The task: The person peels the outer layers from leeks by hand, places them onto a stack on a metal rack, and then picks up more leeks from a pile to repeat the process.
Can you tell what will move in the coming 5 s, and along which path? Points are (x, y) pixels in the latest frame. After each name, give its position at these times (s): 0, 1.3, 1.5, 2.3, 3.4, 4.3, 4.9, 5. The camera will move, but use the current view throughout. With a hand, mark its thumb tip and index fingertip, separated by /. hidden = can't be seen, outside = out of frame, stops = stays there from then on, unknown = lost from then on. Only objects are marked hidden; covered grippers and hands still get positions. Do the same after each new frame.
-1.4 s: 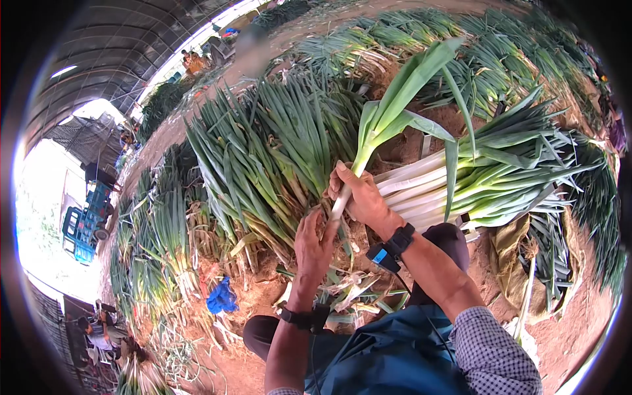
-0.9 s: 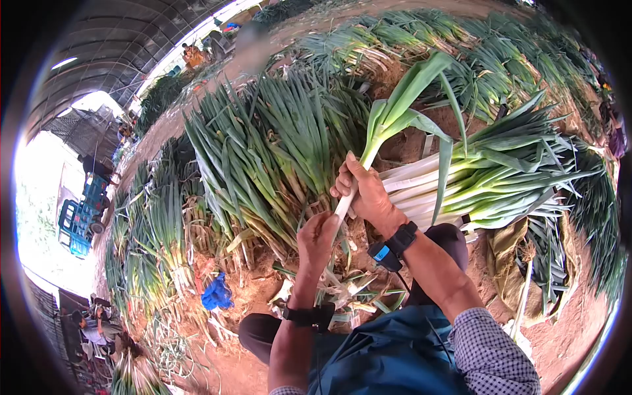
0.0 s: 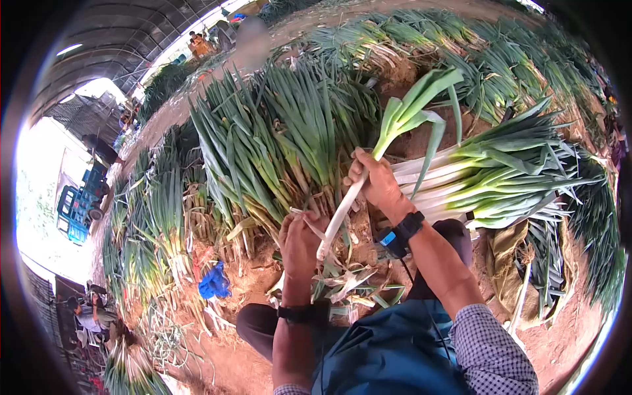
peeled leek with curved white stalk: (380, 148) (422, 125) (423, 132) (367, 132) (479, 120) (452, 136) stops
left hand: (299, 216)/(304, 213) (297, 247)/(270, 231) (326, 252)/(309, 259) (272, 260)/(247, 233) (404, 147)/(399, 145) (395, 154)/(394, 154) (400, 166)/(394, 160) (400, 167)/(392, 157)
right hand: (358, 150)/(354, 157) (402, 118)/(393, 132) (409, 115)/(400, 128) (353, 123)/(349, 132) (543, 109)/(544, 114) (455, 138)/(452, 133) (452, 150)/(449, 136) (455, 150)/(451, 135)

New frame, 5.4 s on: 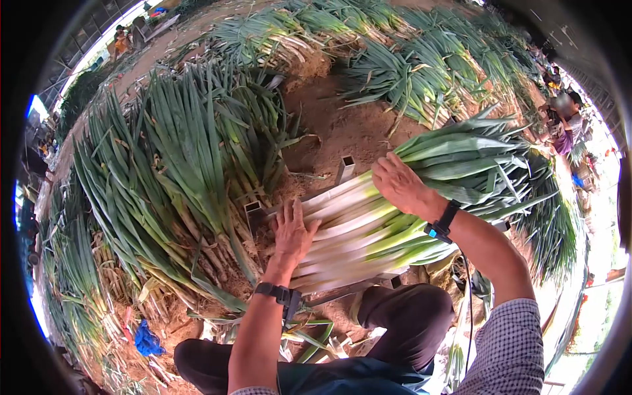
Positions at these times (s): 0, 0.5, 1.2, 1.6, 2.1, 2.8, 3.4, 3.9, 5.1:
peeled leek with curved white stalk: (380, 174) (376, 176) (381, 181) (390, 194) (390, 192) (421, 160) (392, 149) (384, 166) (379, 171)
left hand: (317, 222)/(295, 199) (332, 248)/(313, 223) (339, 254)/(314, 228) (335, 219)/(304, 195) (330, 210)/(321, 207) (330, 219)/(327, 213) (328, 223)/(326, 220) (328, 226)/(327, 222) (326, 209)/(316, 200)
right hand: (387, 188)/(383, 178) (379, 198)/(365, 172) (392, 185)/(387, 179) (396, 195)/(392, 188) (401, 208)/(400, 179) (438, 164)/(425, 147) (406, 157)/(394, 139) (389, 172)/(382, 161) (424, 141)/(439, 144)

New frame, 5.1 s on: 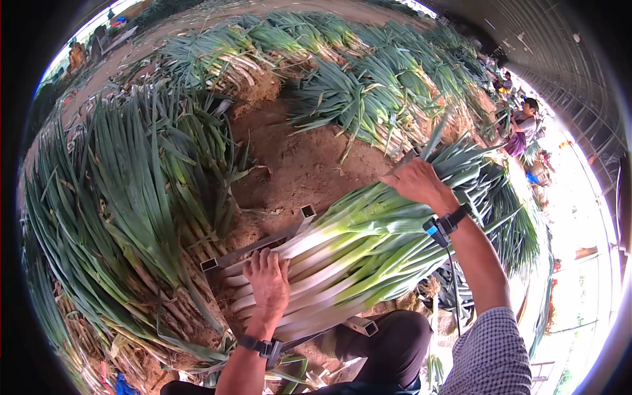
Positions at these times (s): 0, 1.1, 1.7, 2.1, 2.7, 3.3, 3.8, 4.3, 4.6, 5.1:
peeled leek with curved white stalk: (341, 217) (341, 211) (345, 212) (348, 210) (352, 209) (350, 209) (347, 211) (346, 209) (347, 211) (338, 211)
left hand: (287, 262)/(276, 254) (274, 259)/(273, 248) (261, 269)/(252, 261) (256, 265)/(253, 258) (252, 265)/(254, 260) (250, 271)/(250, 256) (250, 272)/(251, 259) (245, 267)/(247, 255) (245, 269)/(250, 257) (202, 266)/(202, 256)
right hand: (387, 181)/(402, 181) (362, 212)/(357, 182) (371, 218)/(358, 194) (368, 213)/(360, 193) (377, 206)/(371, 187) (362, 207)/(362, 193) (388, 192)/(391, 184) (384, 189)/(388, 176) (382, 194)/(384, 177) (377, 190)/(377, 177)

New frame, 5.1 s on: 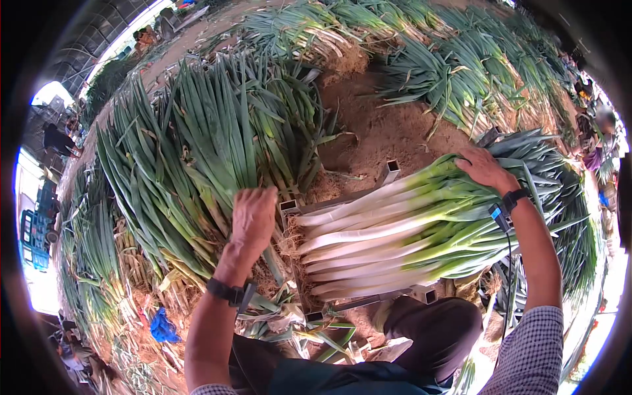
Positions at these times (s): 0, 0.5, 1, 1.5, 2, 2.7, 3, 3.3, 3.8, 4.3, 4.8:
left hand: (280, 205)/(282, 196) (319, 230)/(316, 220) (319, 223)/(311, 217) (309, 221)/(312, 216) (313, 218)/(315, 217) (317, 214)/(313, 212) (317, 218)/(311, 214) (316, 217)/(313, 217) (314, 218)/(312, 216) (304, 229)/(305, 222) (307, 231)/(309, 222)
right hand: (459, 162)/(460, 150) (454, 185)/(453, 146) (447, 183)/(447, 159) (441, 176)/(445, 165) (460, 174)/(466, 156) (511, 183)/(516, 174) (508, 161)/(511, 149) (530, 173)/(534, 156) (526, 155)/(523, 146) (428, 182)/(427, 168) (425, 183)/(421, 169)

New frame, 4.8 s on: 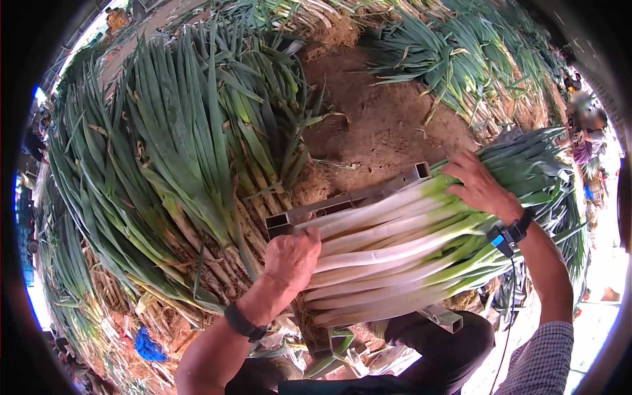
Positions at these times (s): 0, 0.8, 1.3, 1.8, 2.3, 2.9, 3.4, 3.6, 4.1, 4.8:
left hand: (302, 252)/(305, 241) (301, 248)/(304, 236) (302, 248)/(304, 237) (330, 268)/(311, 257) (314, 256)/(302, 237) (315, 259)/(302, 235) (328, 283)/(325, 275) (320, 277)/(317, 271) (306, 261)/(305, 256) (305, 252)/(300, 231)
right hand: (450, 192)/(447, 174) (451, 198)/(449, 181) (485, 219)/(486, 210) (448, 246)/(447, 234) (553, 288)/(554, 282) (476, 335)/(486, 329) (516, 307)/(517, 303) (537, 271)/(539, 263) (456, 213)/(457, 210) (459, 239)/(470, 235)

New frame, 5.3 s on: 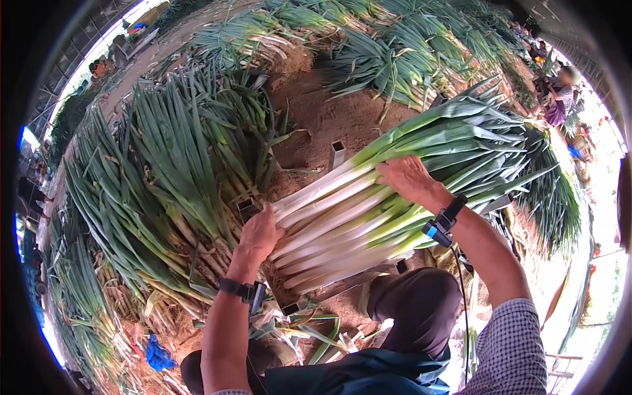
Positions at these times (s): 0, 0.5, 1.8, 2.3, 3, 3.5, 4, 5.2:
peeled leek with bushy roots: hidden hidden (509, 294) (512, 185) (380, 194) (391, 195) (394, 195) (293, 230)
left hand: (284, 231)/(265, 203) (278, 229)/(270, 222) (333, 242)/(326, 230) (331, 253)/(323, 237) (320, 249)/(310, 230) (318, 243)/(313, 226) (315, 241)/(314, 224) (260, 280)/(252, 280)
right hand: (384, 180)/(390, 175) (388, 193)/(390, 192) (505, 292)/(509, 284) (515, 194)/(507, 176) (355, 218)/(346, 207) (383, 206)/(394, 193) (407, 186)/(404, 181) (245, 279)/(240, 272)

